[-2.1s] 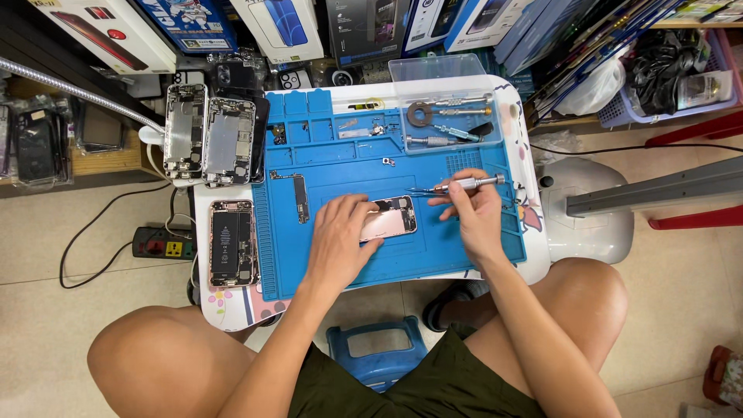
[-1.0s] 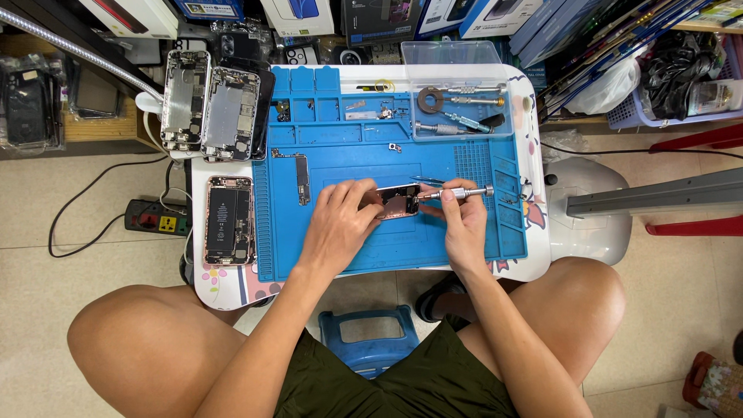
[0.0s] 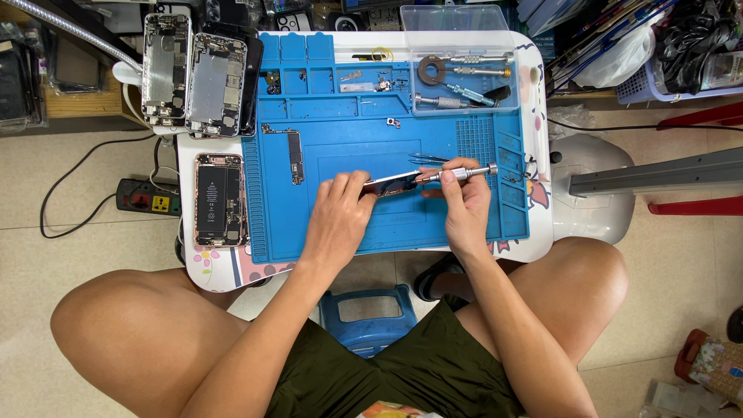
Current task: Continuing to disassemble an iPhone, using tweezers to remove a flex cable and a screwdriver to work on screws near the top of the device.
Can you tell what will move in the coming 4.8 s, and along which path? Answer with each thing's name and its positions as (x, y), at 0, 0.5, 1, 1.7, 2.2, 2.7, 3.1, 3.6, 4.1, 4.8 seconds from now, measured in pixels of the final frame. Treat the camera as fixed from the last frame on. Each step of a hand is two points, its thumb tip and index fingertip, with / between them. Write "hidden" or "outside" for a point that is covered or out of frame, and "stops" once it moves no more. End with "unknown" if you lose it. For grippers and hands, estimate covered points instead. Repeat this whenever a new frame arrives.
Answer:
silver precision screwdriver: (460, 174) (460, 173) (461, 171) (481, 193) (468, 194) (465, 191) (488, 186) (483, 186) (478, 157) (405, 112)
left hand: (371, 199)/(371, 201) (372, 200)/(372, 201) (374, 200)/(374, 202) (396, 203)/(390, 184) (389, 196)/(392, 180) (387, 192)/(390, 179) (387, 190)/(390, 181) (394, 191)/(393, 184) stops
right hand: (447, 171)/(444, 167) (448, 170)/(445, 167) (451, 168)/(449, 165) (466, 191)/(473, 177) (458, 193)/(460, 180) (467, 188)/(461, 179) (481, 185)/(484, 181) (486, 180)/(479, 180) (466, 152)/(465, 146) (394, 112)/(392, 102)

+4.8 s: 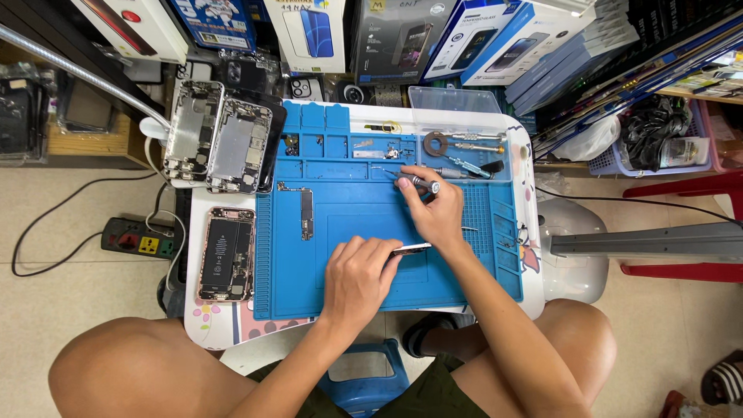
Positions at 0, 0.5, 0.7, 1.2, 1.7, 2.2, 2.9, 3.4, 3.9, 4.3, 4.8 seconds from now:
silver precision screwdriver: (414, 180) (413, 181) (412, 180) (412, 179) (411, 179) (412, 177) (413, 178) (470, 197) (507, 214) (504, 204) (499, 204)
right hand: (404, 179)/(402, 169) (401, 176)/(400, 167) (401, 175)/(400, 166) (400, 175)/(399, 165) (401, 173)/(400, 163) (401, 174)/(400, 164) (401, 173)/(400, 163) (455, 191)/(455, 181) (502, 218)/(512, 203) (500, 208)/(507, 202) (496, 207)/(505, 203)

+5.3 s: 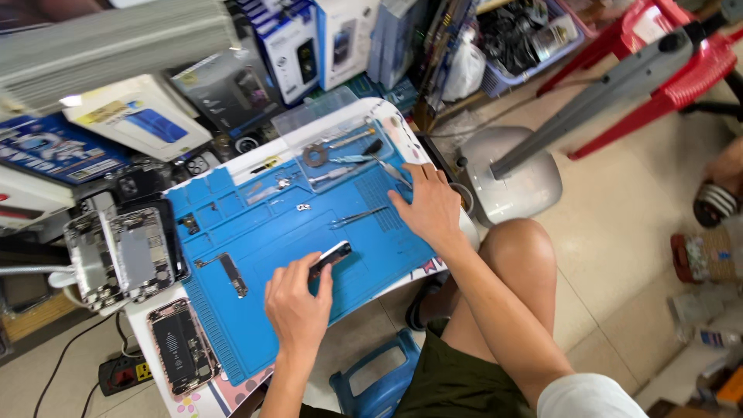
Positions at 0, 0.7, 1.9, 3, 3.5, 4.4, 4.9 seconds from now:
pink iPhone housing: (326, 260) (345, 240) (324, 243) (235, 296) stops
silver precision screwdriver: (394, 173) (384, 202) (384, 202) (384, 202) (384, 202) (346, 254) (332, 262)
white cleaning cloth: hidden hidden (503, 210) (330, 273) (339, 269) (292, 268) (298, 266)
left hand: (327, 267)/(320, 255) (332, 268)/(313, 240) (320, 274)/(296, 245) (319, 275)/(325, 270) (334, 278)/(339, 284) (283, 266)/(293, 267) (285, 270)/(301, 266)
right hand: (394, 190)/(407, 168) (512, 212)/(512, 210) (509, 208)/(506, 207) (333, 260)/(321, 263) (358, 240)/(340, 240) (347, 253)/(335, 244) (338, 260)/(322, 258)

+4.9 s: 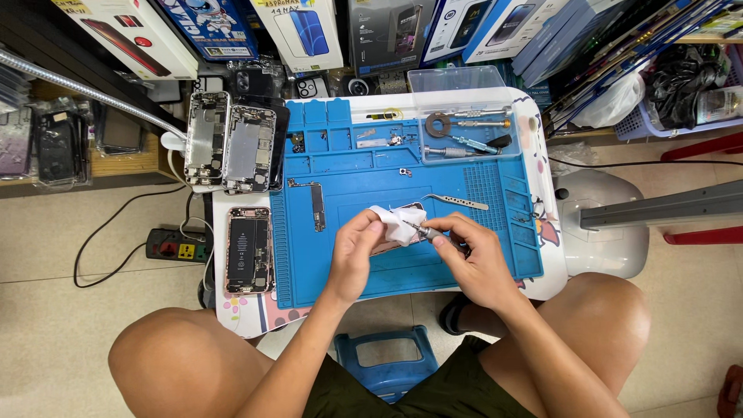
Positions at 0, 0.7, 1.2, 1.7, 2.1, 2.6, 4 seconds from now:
silver precision screwdriver: (432, 235) (429, 242) (433, 242) (439, 245) (439, 247) (442, 243) (439, 256)
left hand: (385, 222)/(399, 225) (403, 234)/(385, 228) (404, 235)/(377, 235) (397, 231)/(370, 244) (398, 232)/(367, 247) (399, 229)/(369, 242) (390, 234)/(396, 214)
right hand: (438, 236)/(422, 227) (438, 235)/(425, 258) (432, 238)/(426, 253) (429, 244)/(427, 245) (428, 250)/(431, 238) (431, 241)/(431, 239) (428, 251)/(430, 249)

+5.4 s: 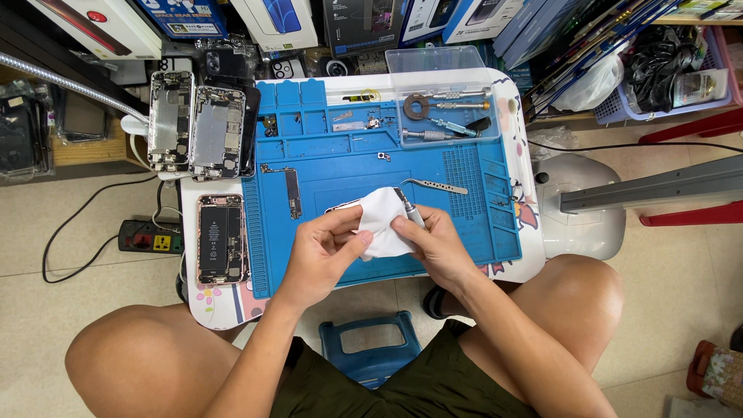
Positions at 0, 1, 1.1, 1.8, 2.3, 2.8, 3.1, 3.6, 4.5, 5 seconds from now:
pink iPhone housing: (344, 208) (344, 208) (344, 208) (376, 214) (378, 209) (346, 216) stops
silver precision screwdriver: (411, 210) (457, 214) (464, 203) (520, 105) (507, 107) (460, 121) (457, 121) (459, 121) (451, 120) (445, 124)
white cleaning cloth: (384, 223) (384, 223) (390, 214) (465, 115) (471, 117) (457, 110) stops
left hand: (372, 237)/(370, 206) (353, 220)/(370, 217) (352, 214)/(363, 207) (363, 219)/(373, 212) (366, 227)/(373, 212) (364, 242)/(372, 210) stops
right hand: (390, 222)/(386, 222) (434, 216)/(414, 222) (438, 207)/(421, 210) (501, 123)/(486, 112) (496, 120)/(498, 99) (453, 126)/(452, 115) (450, 125)/(447, 116) (455, 127)/(451, 115) (451, 126)/(446, 116) (449, 126)/(443, 117)

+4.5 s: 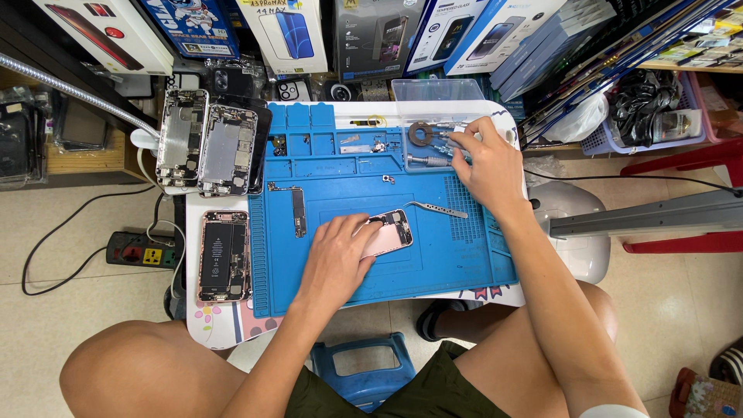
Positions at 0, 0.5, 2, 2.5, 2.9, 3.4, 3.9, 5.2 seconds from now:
silver precision screwdriver: (457, 145) (452, 149) (496, 141) (448, 205) (432, 234) (430, 237) (423, 235) (411, 252)
white cleaning cloth: (460, 130) (460, 132) (469, 146) (416, 218) (387, 235) (386, 237) (376, 231) (378, 256)
left hand: (368, 258)/(378, 226) (368, 259)/(380, 223) (374, 262)/(382, 219) (396, 243)/(377, 199) (395, 233)/(399, 237) (381, 222)/(383, 242) (357, 213)/(378, 223) (379, 226)/(376, 214)
right hand: (457, 151)/(452, 141) (455, 151)/(450, 143) (488, 145)/(493, 138) (429, 220)/(430, 218) (408, 246)/(409, 248) (408, 240)/(410, 250) (409, 234)/(407, 231) (396, 250)/(393, 248)

